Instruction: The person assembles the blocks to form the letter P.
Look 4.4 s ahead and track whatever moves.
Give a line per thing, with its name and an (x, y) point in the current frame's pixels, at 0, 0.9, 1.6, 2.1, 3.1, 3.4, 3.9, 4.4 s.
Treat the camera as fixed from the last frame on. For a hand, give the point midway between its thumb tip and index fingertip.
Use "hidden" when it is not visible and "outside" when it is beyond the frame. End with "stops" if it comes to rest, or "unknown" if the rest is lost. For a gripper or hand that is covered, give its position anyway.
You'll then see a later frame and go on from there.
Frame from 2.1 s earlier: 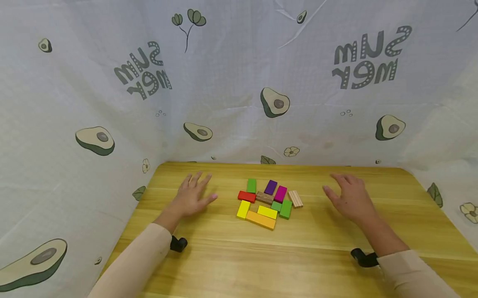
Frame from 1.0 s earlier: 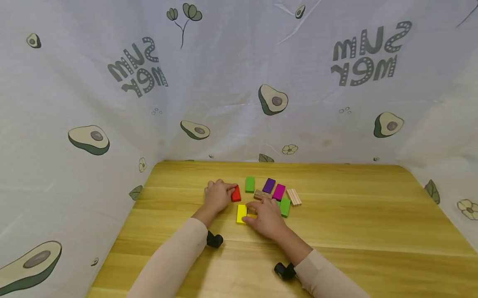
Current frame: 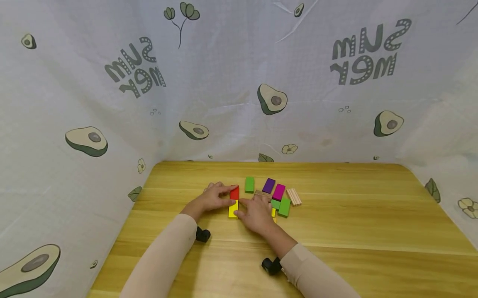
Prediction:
red block: (235, 192) (236, 184) (235, 182) (236, 181) (235, 180) (236, 176) stops
yellow block: (233, 209) (233, 200) (234, 197) (234, 197) (234, 195) (235, 190) stops
long orange block: (274, 220) (251, 227) (233, 218) (233, 217) (233, 216) (232, 212) stops
left hand: (245, 195) (245, 188) (244, 185) (245, 185) (246, 193) (247, 188) unknown
right hand: (244, 208) (262, 232) (244, 221) (243, 220) (251, 212) (261, 187) (258, 189) (259, 192)

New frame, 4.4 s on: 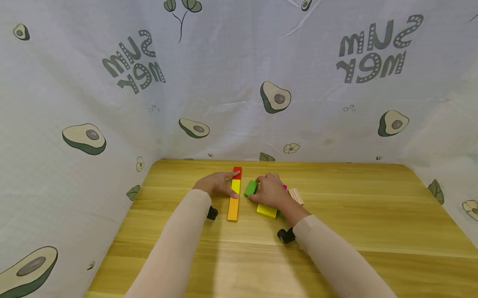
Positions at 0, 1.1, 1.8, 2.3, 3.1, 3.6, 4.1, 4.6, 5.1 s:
green block: (251, 189) (231, 230) stops
purple block: hidden hidden (270, 184) (270, 182) (228, 254) stops
brown wooden block: (264, 196) (264, 196) (264, 196) (264, 196) (264, 196) (264, 196) (264, 196) (259, 189) (249, 166)
right hand: (260, 192) (241, 234) (282, 184) (280, 184) (239, 258) (238, 243) (245, 223) (274, 190) (262, 165)

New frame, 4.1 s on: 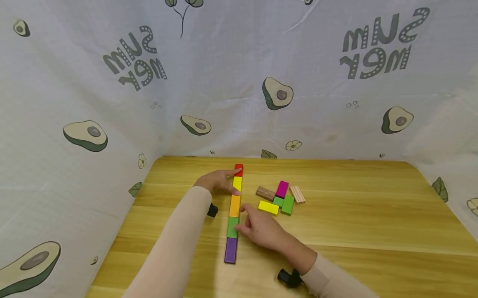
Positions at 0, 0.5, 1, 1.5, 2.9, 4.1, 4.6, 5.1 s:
brown wooden block: (265, 194) (261, 186) (250, 164) stops
magenta block: (282, 189) (282, 189) (282, 189) (282, 189) (266, 164) stops
pale striped wooden block: (297, 195) (297, 195) (297, 195) (297, 195) (297, 195) (297, 191) (280, 174) (278, 173)
right hand: (247, 221) (276, 188) (264, 163) (264, 160) (280, 164) (305, 189) (290, 172) (289, 172)

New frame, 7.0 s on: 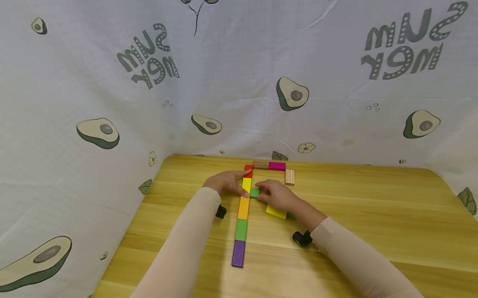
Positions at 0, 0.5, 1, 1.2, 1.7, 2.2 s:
yellow block: (276, 212) (275, 210) (268, 196) stops
green block: (291, 216) (291, 216) (291, 216) (291, 216) (295, 211) (292, 200)
right hand: (266, 193) (293, 216) (285, 199) (284, 198) (300, 201) (305, 207)

